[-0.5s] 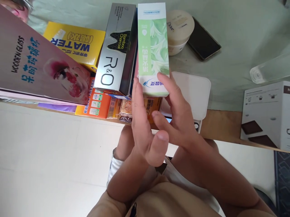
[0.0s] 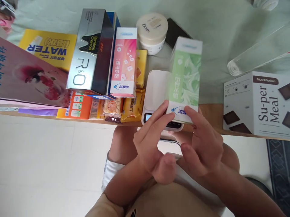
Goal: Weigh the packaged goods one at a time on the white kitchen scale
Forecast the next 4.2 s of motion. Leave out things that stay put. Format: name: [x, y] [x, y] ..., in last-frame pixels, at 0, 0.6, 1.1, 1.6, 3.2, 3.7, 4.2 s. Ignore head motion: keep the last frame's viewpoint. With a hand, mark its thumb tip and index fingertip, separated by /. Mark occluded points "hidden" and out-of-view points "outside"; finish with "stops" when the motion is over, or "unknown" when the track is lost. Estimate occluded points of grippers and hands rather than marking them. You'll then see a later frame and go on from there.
green toothpaste box: [185, 78] [176, 87] [176, 87] [176, 87] outside [289, 96] [272, 92]
left hand: [173, 156]/[180, 115] [134, 133]/[146, 114] [132, 135]/[141, 107] [145, 132]/[148, 103] outside/[287, 104] [281, 147]/[275, 104] [257, 144]/[247, 103]
right hand: [178, 142]/[188, 108] [204, 112]/[208, 85] [189, 114]/[191, 89] [191, 113]/[192, 88] unknown

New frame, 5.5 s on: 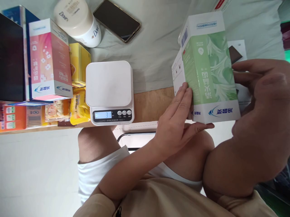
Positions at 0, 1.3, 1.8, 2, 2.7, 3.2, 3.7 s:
green toothpaste box: [209, 68] [204, 74] stops
pink toothpaste box: [49, 59] [49, 59] [49, 65] [55, 64] [76, 71] [86, 84] [73, 83]
right hand: [261, 79]/[226, 73] [85, 158]/[60, 153] [42, 103]/[32, 81] [55, 98]/[43, 72] [98, 116]/[92, 89] [113, 113]/[105, 94] unknown

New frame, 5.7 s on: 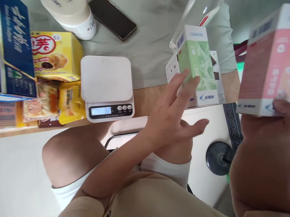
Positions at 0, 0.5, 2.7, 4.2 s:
pink toothpaste box: [270, 63] [230, 63] hidden hidden
left hand: [209, 124]/[206, 83] [204, 104]/[210, 89] unknown
right hand: [265, 93]/[274, 67] [228, 92]/[242, 64] unknown

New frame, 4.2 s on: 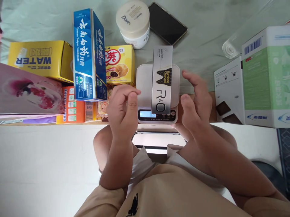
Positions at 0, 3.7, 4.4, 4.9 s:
blue Yunnan Baiyao toothpaste box: [89, 55] [80, 59] [168, 41] [155, 62]
left hand: [134, 93]/[142, 97] [98, 93]/[73, 77] [169, 111]/[154, 91] [160, 126]/[158, 93]
right hand: [183, 98]/[180, 74] [123, 125]/[108, 113] [158, 97]/[174, 65] [167, 106]/[171, 75]

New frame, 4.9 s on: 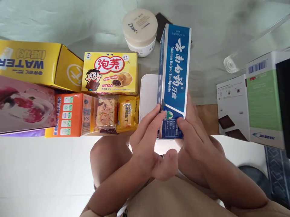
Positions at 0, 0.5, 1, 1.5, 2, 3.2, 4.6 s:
blue Yunnan Baiyao toothpaste box: [174, 81] [168, 91] [168, 91] [168, 91] [176, 92] hidden outside
left hand: [178, 152]/[173, 112] [132, 135]/[126, 103] [135, 140]/[135, 107] [147, 143]/[140, 101] [178, 143]/[168, 103] unknown
right hand: [176, 121]/[181, 89] [205, 107]/[201, 83] [205, 109]/[197, 87] [203, 111]/[195, 88] [177, 116]/[176, 92] unknown

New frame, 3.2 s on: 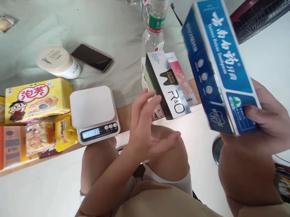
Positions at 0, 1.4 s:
blue Yunnan Baiyao toothpaste box: [221, 68] [182, 62]
left hand: [184, 144]/[163, 96] [180, 121]/[157, 77]
right hand: [241, 108]/[244, 75] [194, 86]/[188, 56]

